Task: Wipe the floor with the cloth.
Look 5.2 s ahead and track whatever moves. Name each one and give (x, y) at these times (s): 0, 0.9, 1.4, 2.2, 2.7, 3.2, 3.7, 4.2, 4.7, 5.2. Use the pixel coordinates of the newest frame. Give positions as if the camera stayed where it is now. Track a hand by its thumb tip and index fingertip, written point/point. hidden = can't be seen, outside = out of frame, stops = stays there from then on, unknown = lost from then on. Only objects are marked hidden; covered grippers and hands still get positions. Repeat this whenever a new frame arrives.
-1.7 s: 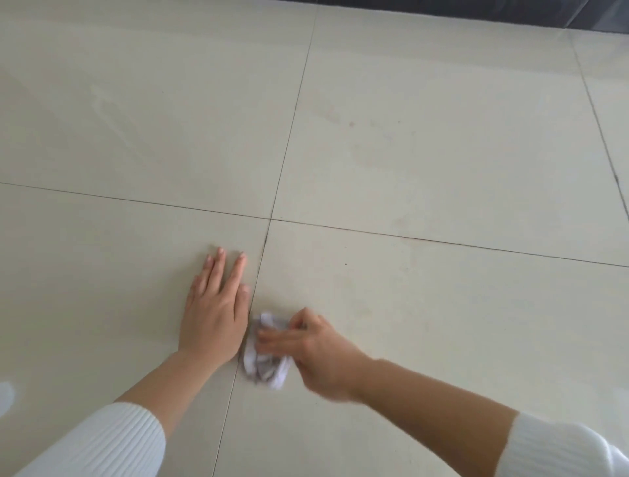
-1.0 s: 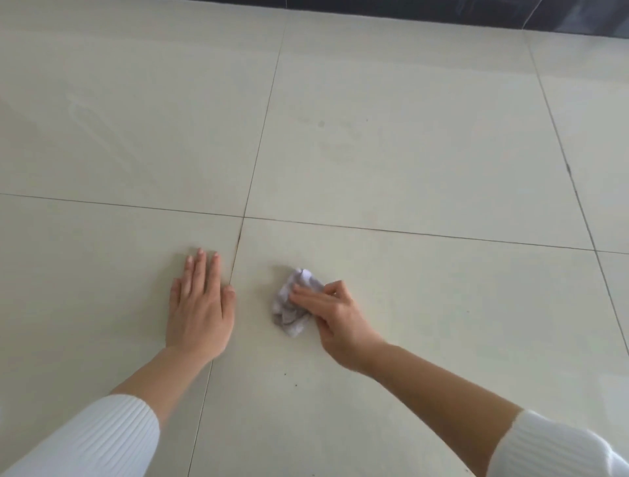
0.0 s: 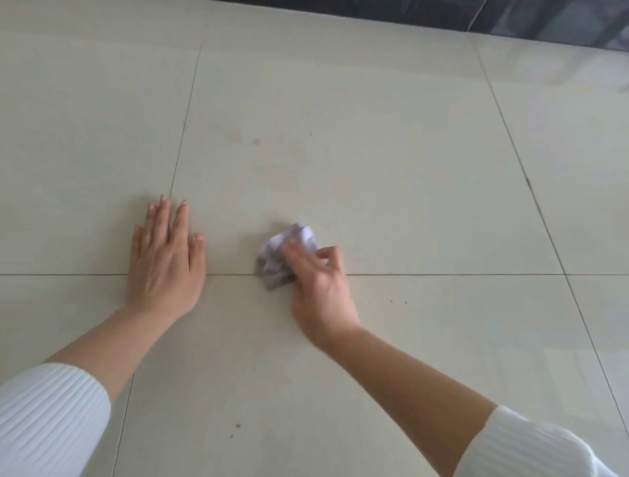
small gray cloth: (287, 256) (225, 175) (311, 85) (255, 76) (279, 142) (203, 186) (35, 315) (179, 228) (85, 160) (152, 142)
left hand: (194, 234)/(180, 205) (181, 200)/(163, 175) (180, 202)/(164, 176) (179, 205)/(163, 180) (184, 201)/(168, 175) (138, 200)/(133, 174) outside outside stops
right hand: (312, 284)/(275, 255) (250, 184)/(217, 172) (313, 94)/(305, 85) (271, 90)/(253, 85) (310, 145)/(278, 129) (223, 212)/(202, 177) (45, 362)/(41, 299) (182, 263)/(187, 213) (100, 174)/(88, 150) (160, 160)/(149, 141)

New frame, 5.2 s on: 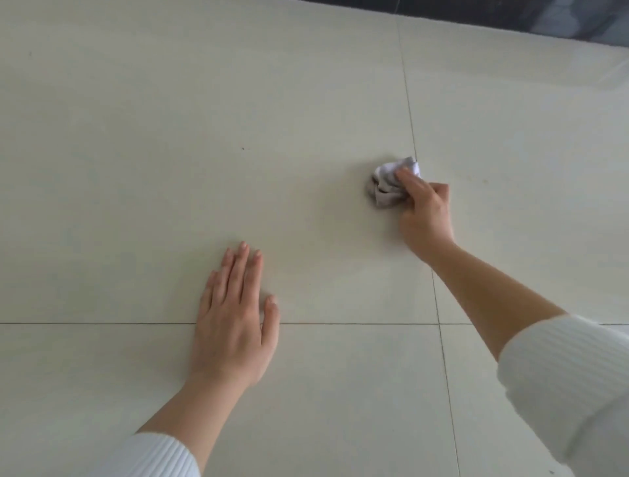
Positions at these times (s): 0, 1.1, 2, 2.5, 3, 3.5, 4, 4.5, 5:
small gray cloth: (394, 182) (227, 166) (267, 363) (350, 267) outside (394, 342) (296, 476) (300, 468) (357, 293)
left hand: (268, 297)/(253, 255) (267, 296)/(252, 255) (225, 305)/(211, 263) (135, 411)/(102, 366) outside/(113, 443) outside/(112, 450) outside/(111, 447) outside/(122, 444) outside/(86, 421)
right hand: (406, 201)/(387, 179) (255, 171)/(229, 168) (304, 360)/(259, 351) (378, 291)/(350, 253) outside (414, 381)/(390, 329) (326, 475)/(282, 473) outside/(301, 449) (368, 323)/(369, 282)

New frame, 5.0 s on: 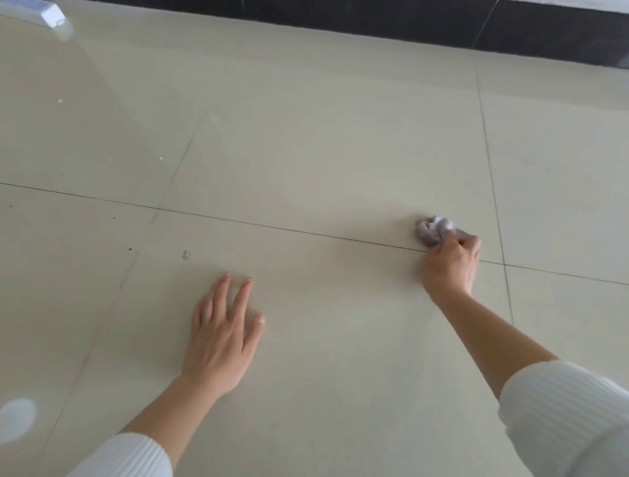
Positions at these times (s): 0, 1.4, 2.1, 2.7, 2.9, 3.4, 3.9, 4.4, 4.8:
small gray cloth: (437, 232) (415, 131) (377, 108) (271, 123) (270, 155) (288, 310) (387, 271) (470, 325) (314, 441)
left hand: (256, 315)/(244, 287) (265, 205)/(256, 189) (265, 206)/(256, 190) (266, 207)/(257, 189) (258, 202)/(255, 187) (262, 219)/(255, 196) (265, 341)/(267, 316) (285, 365)/(282, 329) (287, 369)/(283, 327)
right hand: (446, 252)/(447, 227) (420, 138)/(420, 130) (380, 115)/(376, 112) (286, 121)/(267, 117) (289, 151)/(266, 148) (308, 309)/(284, 299) (409, 285)/(390, 266) (495, 343)/(475, 315) outside/(320, 416)

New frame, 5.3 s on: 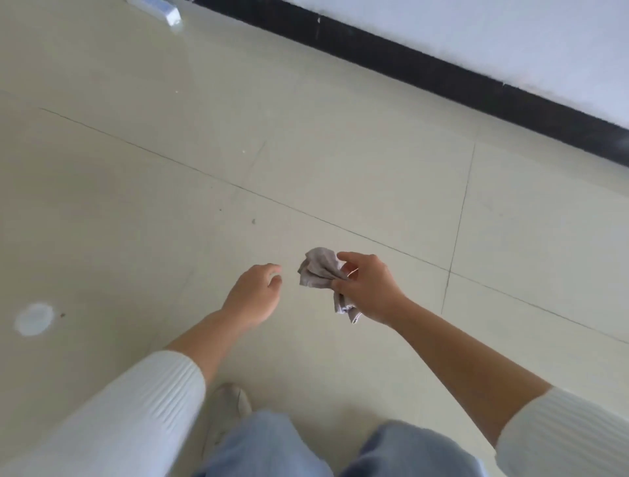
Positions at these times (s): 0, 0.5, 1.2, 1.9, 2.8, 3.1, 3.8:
small gray cloth: (326, 276) hidden hidden hidden hidden hidden outside

